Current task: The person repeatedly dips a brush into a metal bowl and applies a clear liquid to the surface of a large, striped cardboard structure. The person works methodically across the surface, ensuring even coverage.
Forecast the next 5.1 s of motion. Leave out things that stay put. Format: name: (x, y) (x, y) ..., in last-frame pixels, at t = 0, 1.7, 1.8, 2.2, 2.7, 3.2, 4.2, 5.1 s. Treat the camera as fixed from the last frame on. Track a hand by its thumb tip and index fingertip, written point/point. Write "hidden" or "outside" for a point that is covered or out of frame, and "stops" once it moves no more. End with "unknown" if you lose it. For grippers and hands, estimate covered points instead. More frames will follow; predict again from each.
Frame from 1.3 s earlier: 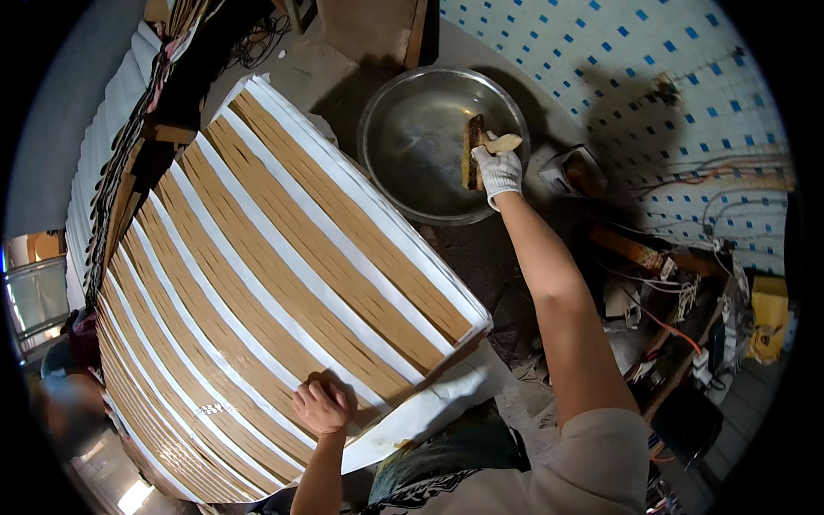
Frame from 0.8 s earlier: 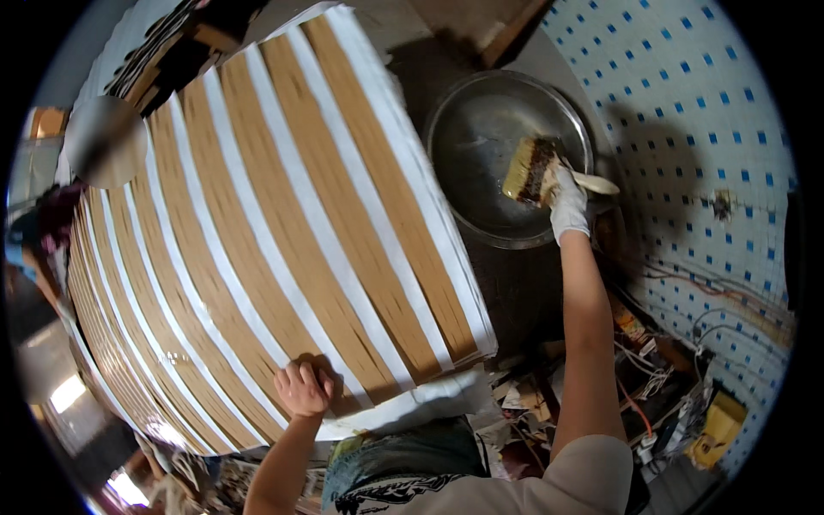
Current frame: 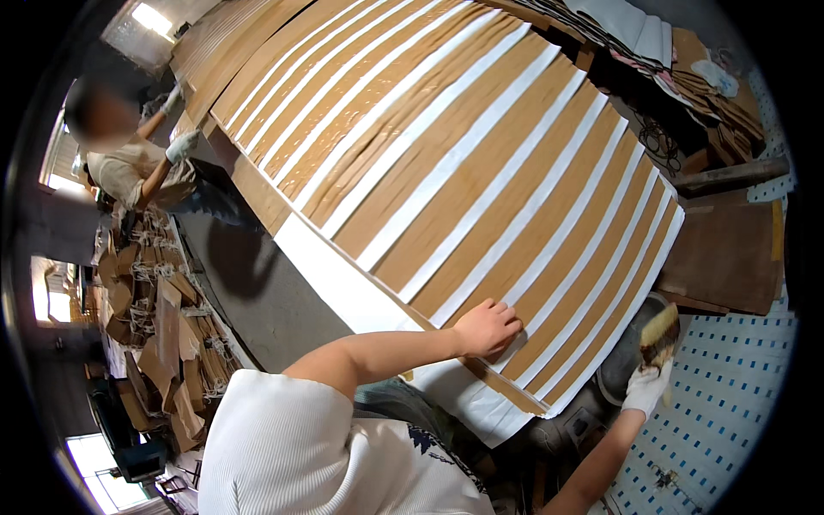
wide brush with wooden handle: (661, 342) (453, 26) (461, 22) (431, 27) (368, 106) (312, 199) (368, 191) (511, 34)
left hand: (506, 337)/(513, 325) (284, 248)/(304, 239) (284, 249)/(304, 240) (283, 257)/(306, 244) (290, 244)/(317, 225) (280, 196)/(279, 180) (306, 225)/(277, 195) (287, 236)/(273, 223)
right hand: (668, 360)/(661, 350) (447, 35)/(474, 34) (457, 29)/(483, 30) (443, 39)/(447, 27) (373, 134)/(364, 111) (331, 203)/(322, 182) (383, 188)/(383, 182) (513, 38)/(537, 47)

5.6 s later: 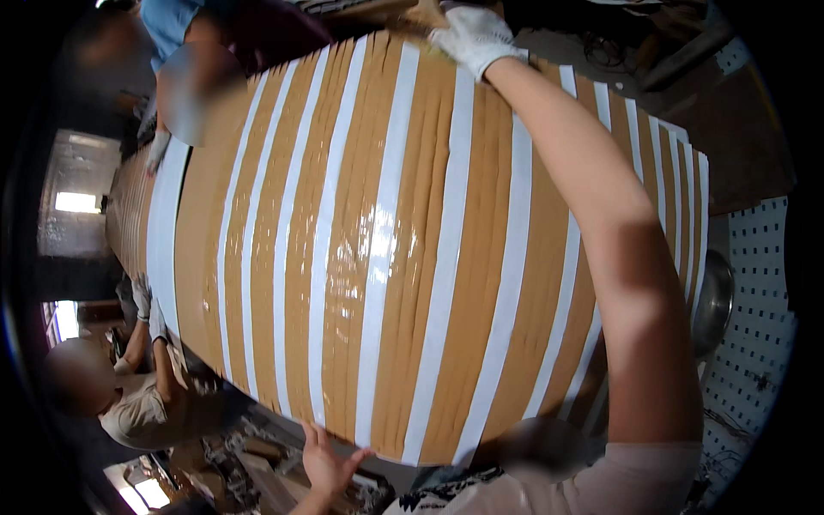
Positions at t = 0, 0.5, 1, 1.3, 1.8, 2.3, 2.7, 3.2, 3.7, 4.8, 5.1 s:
wide brush with wooden handle: (429, 18) (453, 462) (453, 474) (460, 436) (500, 296) (517, 45) (527, 222) (526, 355) (530, 402) (567, 57) (520, 18)
left hand: (371, 450)/(317, 417) (371, 436)/(317, 415) (374, 432)/(325, 417) (374, 431)/(330, 429) (362, 427)/(322, 411) (374, 454)/(303, 423) (366, 448)/(308, 412) (370, 427)/(325, 412) (373, 430)/(325, 427) (369, 452)/(299, 419) (382, 452)/(308, 420)
right hand: (431, 35)/(453, 24) (466, 435)/(449, 425) (461, 465)/(453, 449) (480, 432)/(469, 420) (501, 324)/(527, 306) (524, 64)/(543, 53) (539, 216)/(533, 200) (533, 387)/(531, 375) (533, 414)/(529, 404) (566, 73)/(587, 76) (510, 18)/(525, 36)

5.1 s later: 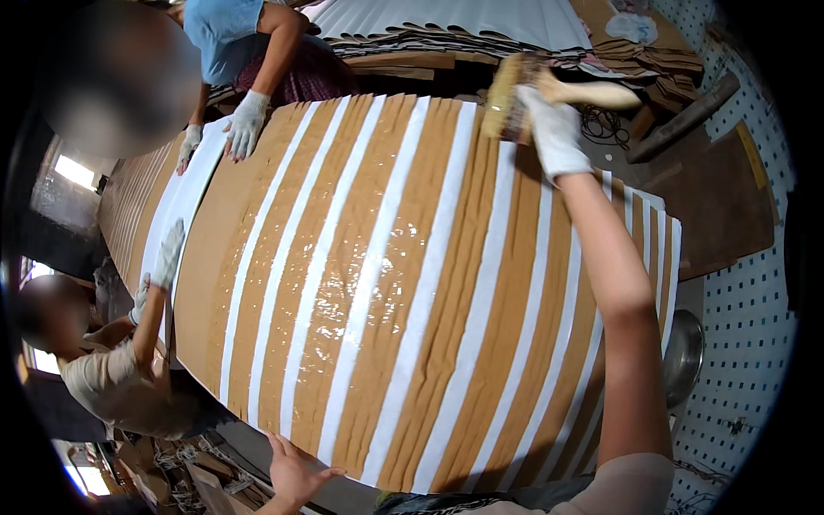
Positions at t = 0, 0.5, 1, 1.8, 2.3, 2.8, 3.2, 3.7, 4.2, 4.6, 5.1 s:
wide brush with wooden handle: (528, 94) (345, 118) (591, 200) (351, 174) (615, 281) (250, 236) (525, 290) (523, 295) (249, 273) (525, 388) (374, 359)
left hand: (341, 474)/(272, 432) (341, 474)/(286, 433) (340, 466)/(272, 422) (349, 468)/(281, 429) (349, 462)/(280, 421) (356, 467)/(287, 427) (348, 457)/(282, 418) (357, 460)/(289, 425) (359, 461)/(294, 427) (353, 456)/(287, 420) (319, 457)/(289, 431)
right hand: (519, 93)/(529, 110) (340, 122)/(358, 115) (597, 194)/(610, 199) (348, 178)/(363, 180) (610, 259)/(622, 255) (250, 253)/(272, 241) (515, 291)/(527, 278) (508, 298)/(530, 262) (246, 272)/(249, 244) (522, 386)/(549, 366) (360, 341)/(370, 327)

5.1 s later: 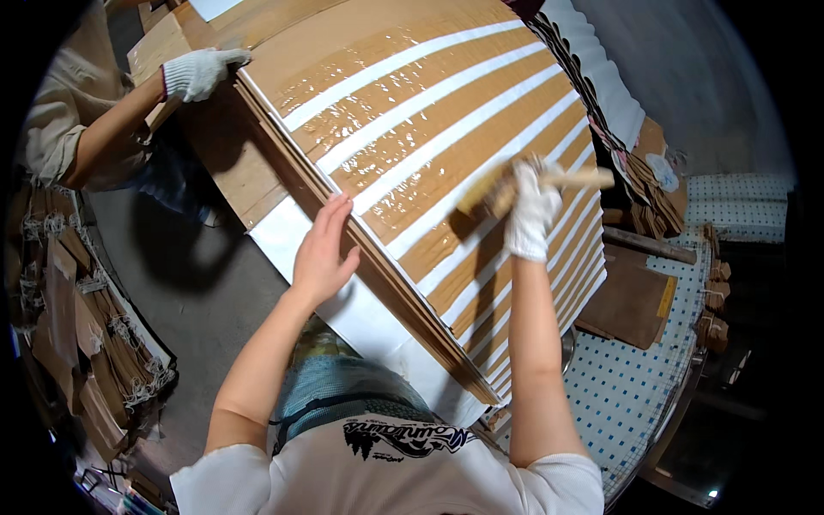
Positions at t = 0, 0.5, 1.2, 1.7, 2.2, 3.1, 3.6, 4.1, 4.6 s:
wide brush with wooden handle: (507, 185) (428, 134) (525, 315) (356, 103) (450, 219) (510, 347) (495, 310) (528, 337) (528, 369)
left hand: (354, 250)/(351, 202) (340, 249)/(352, 203) (335, 249)/(344, 206) (314, 198)/(321, 159) (311, 196)/(318, 159) (407, 286)/(393, 254) (417, 299)/(395, 260) (416, 296)/(391, 254) (403, 290)/(392, 264)
right hand: (518, 168)/(527, 166) (435, 118)/(455, 111) (536, 300)/(545, 297) (365, 85)/(388, 73) (449, 210)/(468, 201) (506, 345)/(516, 341) (486, 315)/(496, 305) (526, 335)/(534, 330) (532, 370)/(534, 364)

